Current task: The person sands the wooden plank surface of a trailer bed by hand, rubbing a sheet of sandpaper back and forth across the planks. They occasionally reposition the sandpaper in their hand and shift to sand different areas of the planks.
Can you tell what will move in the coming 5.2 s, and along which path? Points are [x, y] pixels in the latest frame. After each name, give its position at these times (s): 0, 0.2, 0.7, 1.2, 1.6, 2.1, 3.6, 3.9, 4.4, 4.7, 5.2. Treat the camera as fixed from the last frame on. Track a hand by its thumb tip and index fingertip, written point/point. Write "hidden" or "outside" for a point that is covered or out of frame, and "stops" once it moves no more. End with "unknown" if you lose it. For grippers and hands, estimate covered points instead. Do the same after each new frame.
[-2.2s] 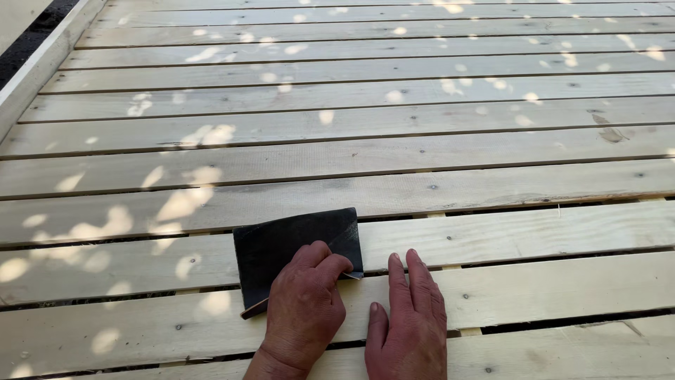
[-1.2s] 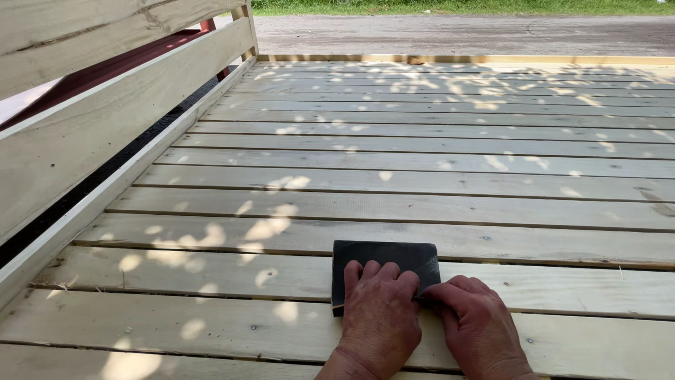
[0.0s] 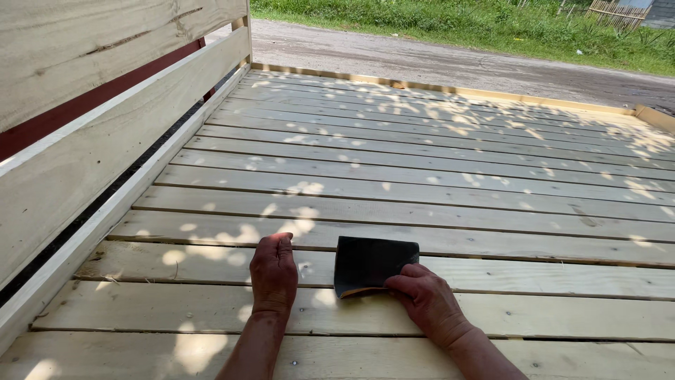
dark folded sandpaper sheet: [376, 265] [385, 270] [439, 268] [439, 266] [439, 265] [440, 266] [434, 265] [408, 265] [435, 266] [376, 263] [375, 264]
left hand: [285, 238]/[289, 238] [292, 236]/[294, 238] [293, 235]/[298, 239] [293, 236]/[299, 243] [290, 237]/[295, 243] [289, 237]/[295, 244] [294, 238]/[296, 247] stops
right hand: [393, 294]/[389, 287] [395, 296]/[389, 287] [456, 291]/[451, 281] [455, 292]/[451, 281] [455, 290]/[451, 280] [460, 291]/[452, 280] [458, 295]/[444, 279] [426, 294]/[415, 284] [453, 292]/[441, 282] [398, 291]/[391, 284] [396, 290]/[391, 282]

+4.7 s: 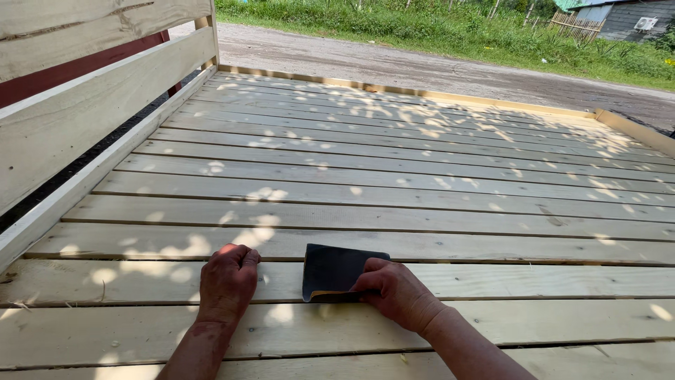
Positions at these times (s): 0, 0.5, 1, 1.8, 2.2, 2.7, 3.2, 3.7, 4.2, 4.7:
dark folded sandpaper sheet: [344, 272] [342, 273] [356, 272] [408, 272] [392, 270] [390, 268] [370, 270] [416, 272] [412, 273] [408, 271]
left hand: [255, 250]/[256, 258] [259, 253]/[259, 260] [260, 255]/[260, 260] [278, 263]/[279, 261] [282, 263]/[281, 257] [276, 260]/[278, 257] stops
right hand: [366, 301]/[358, 294] [365, 300]/[359, 292] [379, 300]/[374, 294] [429, 295]/[427, 286] [414, 294]/[414, 284] [416, 294]/[415, 285] [395, 291]/[396, 281] [432, 297]/[433, 288] [432, 297]/[428, 289] [427, 295]/[425, 286]

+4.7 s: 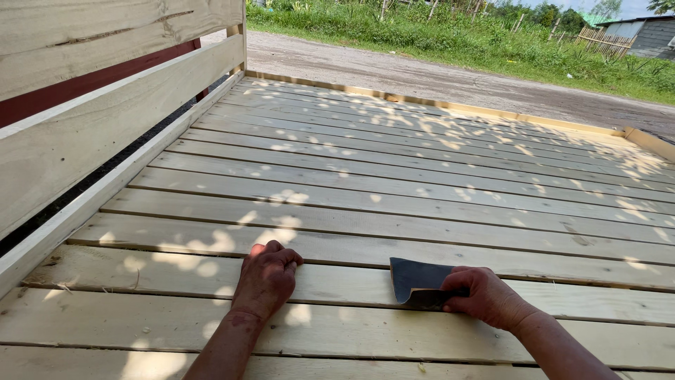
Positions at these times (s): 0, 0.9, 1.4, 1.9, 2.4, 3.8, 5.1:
dark folded sandpaper sheet: [425, 283] [383, 278] [366, 279] [390, 280] [377, 280] [452, 283] [447, 255]
left hand: [289, 264]/[299, 264] [290, 260]/[297, 261] [289, 260]/[297, 260] [290, 262]/[297, 260] [291, 263]/[296, 262] [293, 261]/[295, 262] [386, 300]/[396, 295]
right hand: [444, 309]/[442, 299] [405, 305]/[407, 295] [393, 304]/[400, 293] [416, 304]/[421, 295] [403, 306]/[406, 295] [470, 307]/[473, 298] [445, 272]/[448, 272]

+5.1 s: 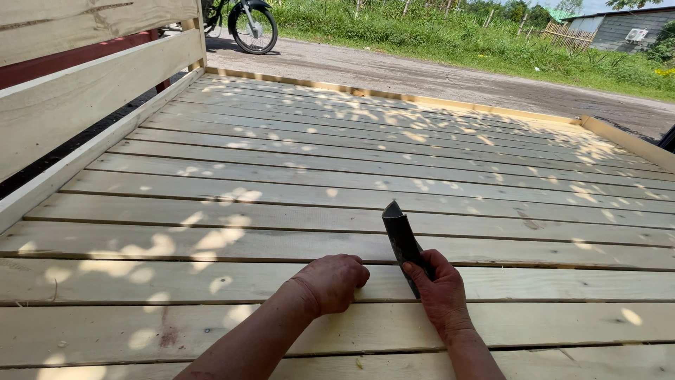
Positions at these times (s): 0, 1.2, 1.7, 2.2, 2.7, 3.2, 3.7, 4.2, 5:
left hand: [346, 294]/[356, 289] [355, 310]/[366, 297] [356, 299]/[363, 295] [342, 294]/[346, 297] [342, 289]/[344, 291] [354, 302]/[355, 300] [341, 289]/[348, 281] [354, 291]/[353, 288] [350, 304]/[353, 300]

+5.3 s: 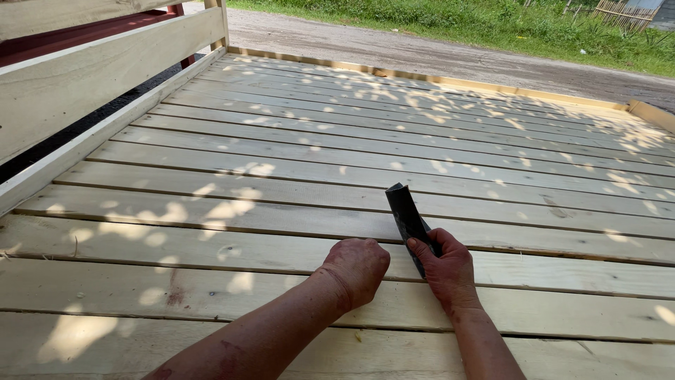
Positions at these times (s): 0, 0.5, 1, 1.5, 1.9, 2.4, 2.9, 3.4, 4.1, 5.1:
dark folded sandpaper sheet: [411, 228] [410, 229] [411, 229] [411, 229] [410, 229] [410, 229] [409, 229] [409, 229] [407, 226] [387, 250]
left hand: [360, 282]/[368, 278] [354, 270]/[353, 270] [354, 267]/[356, 262] [355, 271]/[354, 263] [356, 265]/[359, 263] [382, 275]/[392, 275] [387, 273]/[389, 273] [386, 266]/[386, 266] [268, 253]/[272, 234] [262, 231]/[270, 226]
right hand: [409, 240]/[416, 245] [407, 239]/[414, 246] [408, 239]/[415, 246] [407, 239]/[414, 246] [408, 240]/[414, 245] [408, 241]/[414, 246] [408, 240]/[415, 246] [408, 239]/[414, 245] [412, 237]/[412, 235] [412, 274]/[405, 264]

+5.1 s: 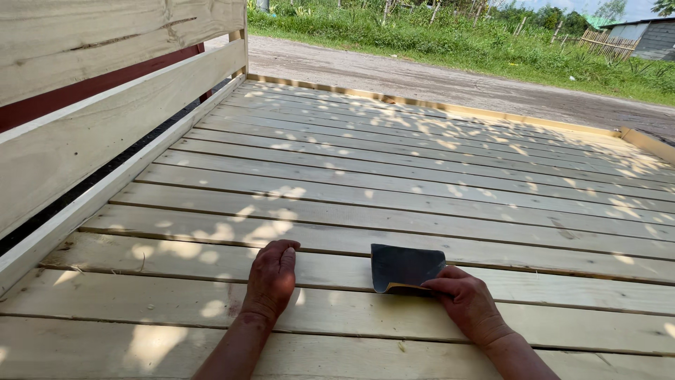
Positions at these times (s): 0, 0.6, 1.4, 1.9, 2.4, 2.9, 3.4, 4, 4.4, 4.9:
dark folded sandpaper sheet: [407, 269] [355, 261] [405, 272] [352, 271] [328, 270] [324, 271] [369, 273] [369, 273] [401, 275] [385, 274]
left hand: [290, 250]/[296, 245] [385, 282]/[388, 276] [425, 295]/[436, 292] [384, 290]/[384, 279] [357, 291]/[360, 278] [352, 285]/[354, 279] [393, 290]/[399, 289] [392, 289]/[399, 288] [427, 292]/[433, 289] [409, 291]/[416, 288]
right hand: [432, 293]/[424, 282] [431, 286]/[421, 250] [479, 282]/[473, 275] [466, 281]/[460, 274] [455, 275]/[449, 269] [461, 273]/[452, 268] [467, 274]/[457, 268] stops

